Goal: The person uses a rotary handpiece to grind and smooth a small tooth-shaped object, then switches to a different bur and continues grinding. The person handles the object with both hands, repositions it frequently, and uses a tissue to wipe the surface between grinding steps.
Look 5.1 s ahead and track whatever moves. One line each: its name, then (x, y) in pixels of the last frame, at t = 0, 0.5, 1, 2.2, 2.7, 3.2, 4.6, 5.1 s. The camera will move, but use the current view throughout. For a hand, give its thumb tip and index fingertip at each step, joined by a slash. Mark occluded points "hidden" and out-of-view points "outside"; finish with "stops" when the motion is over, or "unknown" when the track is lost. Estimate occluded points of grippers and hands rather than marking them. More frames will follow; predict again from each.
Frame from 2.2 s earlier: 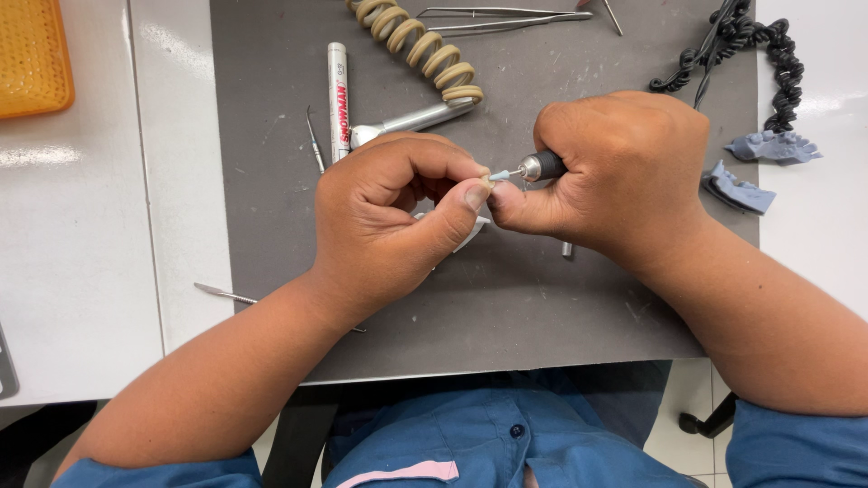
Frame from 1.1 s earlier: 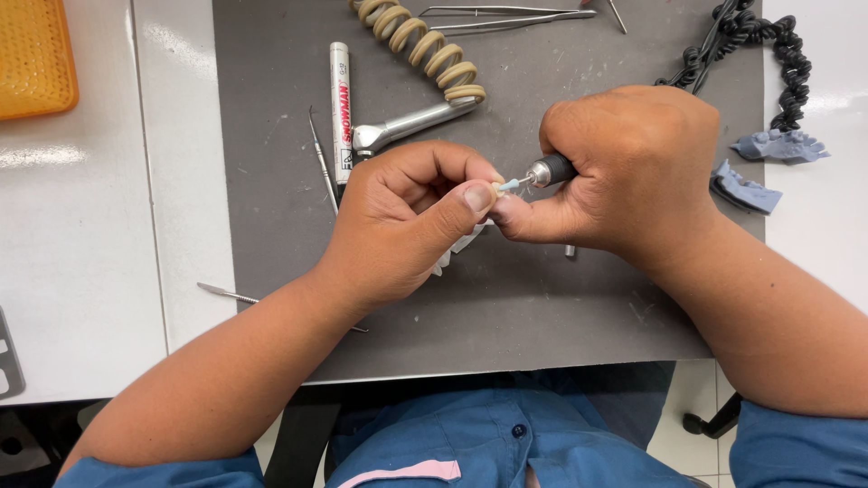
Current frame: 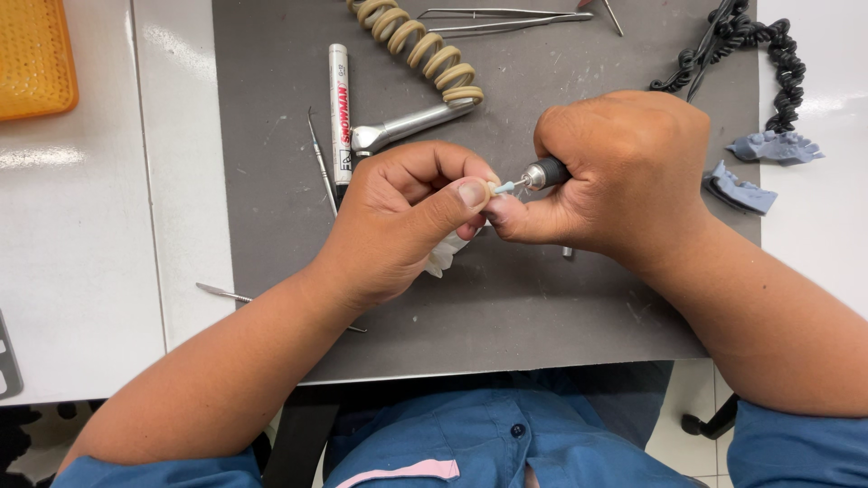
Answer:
small tooth-shaped piece: (491, 187) (490, 186) (487, 185) (496, 184) (504, 179) (505, 181) (518, 243) (518, 237)
black rotary handpiece with blue bur: (552, 171) (550, 171) (548, 173) (582, 206) (582, 216) (582, 219) (571, 202) (576, 201)
left hand: (476, 188)/(491, 190) (476, 186)/(489, 189) (471, 186)/(485, 185) (484, 200)/(483, 190) (490, 193)/(500, 177) (501, 195)/(503, 178) (520, 257)/(506, 237) (520, 253)/(506, 234)
right hand: (476, 195)/(575, 171) (476, 193)/(573, 170) (473, 203)/(572, 175) (510, 183)/(526, 157) (498, 183)/(522, 171) (515, 173)/(525, 172) (489, 271)/(584, 192) (489, 268)/(584, 191)

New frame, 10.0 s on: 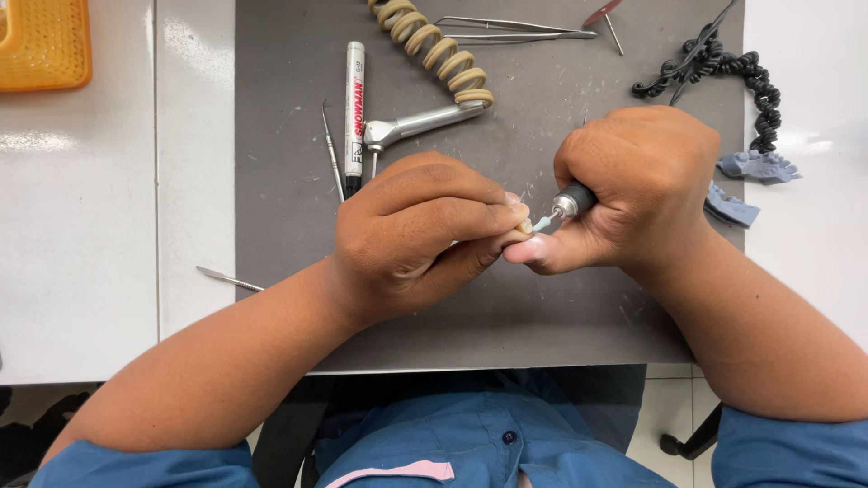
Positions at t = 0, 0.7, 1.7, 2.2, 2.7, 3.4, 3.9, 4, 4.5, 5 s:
small tooth-shaped piece: (525, 226) (524, 230) (525, 223) (509, 173) (476, 189) (470, 193) (470, 193) (470, 193) (470, 193) hidden
black rotary handpiece with blue bur: (579, 198) (572, 200) (576, 196) (632, 125) (589, 75) (578, 89) (581, 79) (581, 79) (590, 49) (569, 23)
left hand: (521, 241)/(514, 221) (522, 245)/(511, 225) (523, 237)/(516, 223) (503, 188)/(492, 174) (468, 202)/(464, 193) (476, 160)/(475, 140) (468, 146)/(471, 150) (405, 77)/(423, 76) outside outside
right hand: (500, 258)/(583, 190) (498, 260)/(579, 196) (501, 251)/(584, 192) (548, 164)/(609, 139) (577, 92)/(592, 60) (551, 95)/(553, 56) (554, 83)/(567, 39) (573, 88)/(591, 48) (593, 73)/(622, 63) (594, 56)/(626, 3)

